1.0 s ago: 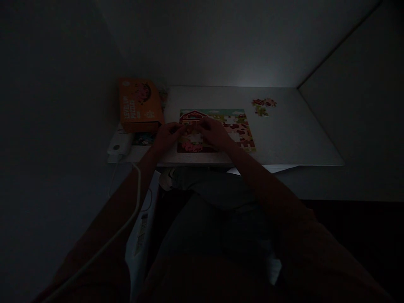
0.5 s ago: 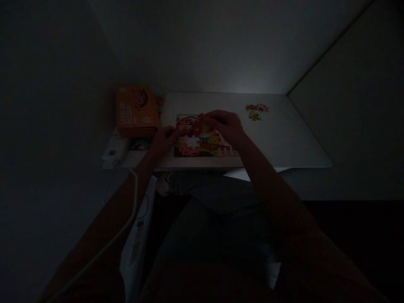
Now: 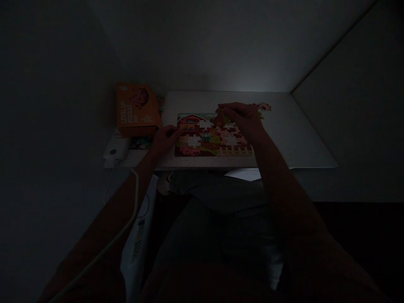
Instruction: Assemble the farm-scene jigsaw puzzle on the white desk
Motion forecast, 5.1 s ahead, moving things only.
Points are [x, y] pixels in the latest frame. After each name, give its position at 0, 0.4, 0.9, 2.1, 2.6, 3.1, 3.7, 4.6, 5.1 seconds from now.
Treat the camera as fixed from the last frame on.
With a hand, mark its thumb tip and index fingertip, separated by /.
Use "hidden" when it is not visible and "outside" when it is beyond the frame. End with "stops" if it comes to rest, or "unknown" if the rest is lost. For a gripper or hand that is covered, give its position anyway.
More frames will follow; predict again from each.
brown and green puzzle piece: [219, 119] [221, 119] [219, 120] [220, 113] [214, 119] [199, 134] [194, 139] [193, 142] [192, 142]
left hand: [182, 130]/[179, 135] [183, 131]/[179, 135] [183, 131]/[179, 135] [183, 131]/[180, 135] [183, 131]/[179, 134] [183, 131]/[180, 135] [185, 132]/[180, 134] [187, 137]/[182, 137] [187, 139]/[183, 138]
right hand: [221, 109]/[218, 108] [221, 112]/[220, 110] [221, 112]/[221, 112] [221, 113]/[224, 104] [217, 120]/[217, 111] [200, 130]/[203, 127] [202, 142]/[202, 139] [200, 143]/[199, 141] [197, 144]/[196, 140]

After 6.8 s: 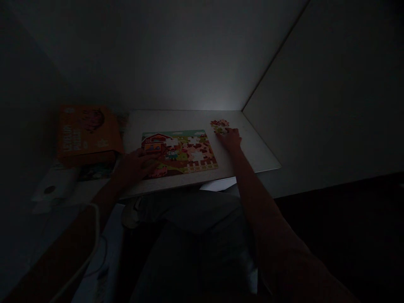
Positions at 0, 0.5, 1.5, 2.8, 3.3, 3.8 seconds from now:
light green puzzle piece: [220, 131] [221, 133] [193, 114] [195, 140] stops
right hand: [217, 134]/[224, 130] [216, 134]/[224, 133] [202, 110]/[209, 122] [197, 136]/[197, 134] [194, 143]/[194, 137] [194, 143]/[193, 138]

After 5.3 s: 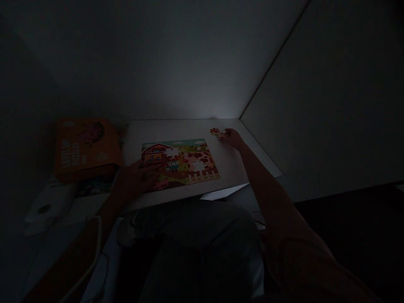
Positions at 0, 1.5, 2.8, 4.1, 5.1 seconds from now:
pink and brown spotted puzzle piece: [222, 135] [205, 163] [200, 164] [196, 164] [196, 163]
right hand: [218, 138]/[223, 130] [201, 169]/[203, 154] [206, 166]/[202, 161] [199, 166]/[197, 161] [198, 166]/[197, 161]

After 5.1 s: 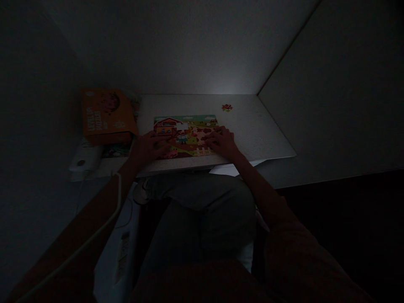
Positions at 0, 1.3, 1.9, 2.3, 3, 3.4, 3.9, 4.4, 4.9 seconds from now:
red and yellow puzzle piece: [227, 108] [221, 109] [189, 127] [182, 130] [179, 130] [177, 129] hidden hidden hidden
right hand: [206, 142]/[206, 137] [217, 110]/[224, 106] [188, 131]/[187, 120] [183, 136]/[188, 126] [182, 132]/[182, 131] [177, 139]/[175, 131] [174, 139]/[175, 129] [172, 140]/[175, 130] [197, 120]/[197, 112]

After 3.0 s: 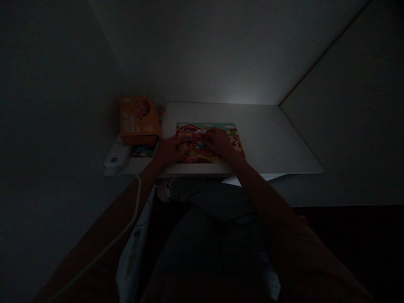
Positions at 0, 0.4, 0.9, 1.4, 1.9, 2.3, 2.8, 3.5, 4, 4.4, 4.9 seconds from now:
left hand: [188, 149]/[189, 140] [189, 149]/[190, 140] [188, 149]/[189, 139] [189, 149]/[189, 140] [186, 147]/[187, 139] [186, 146]/[185, 139] [186, 147]/[185, 139] [187, 146]/[183, 133] [186, 146]/[185, 135] stops
right hand: [202, 138]/[201, 137] [197, 144]/[195, 136] [194, 144]/[195, 135] [192, 145]/[195, 135] [217, 127]/[218, 120] [237, 132]/[238, 127] [237, 132]/[239, 127] [234, 131]/[239, 127] stops

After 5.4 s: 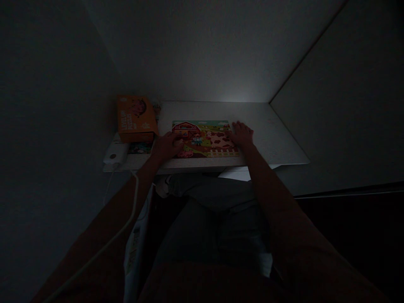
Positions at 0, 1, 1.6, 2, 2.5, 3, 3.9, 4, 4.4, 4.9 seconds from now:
left hand: [182, 143]/[181, 136] [182, 142]/[178, 133] [182, 142]/[178, 134] [182, 142]/[179, 134] [182, 142]/[179, 135] [182, 142]/[178, 136] [182, 141]/[178, 136] [182, 142]/[179, 136] [181, 141]/[178, 137] [180, 140]/[175, 129]
right hand: [227, 130]/[233, 124] [228, 130]/[233, 123] [228, 131]/[233, 124] [228, 130]/[232, 124] [228, 130]/[232, 124] [228, 130]/[232, 124] [227, 131]/[232, 124] [227, 131]/[232, 124] [227, 131]/[233, 124] [198, 134]/[209, 122]

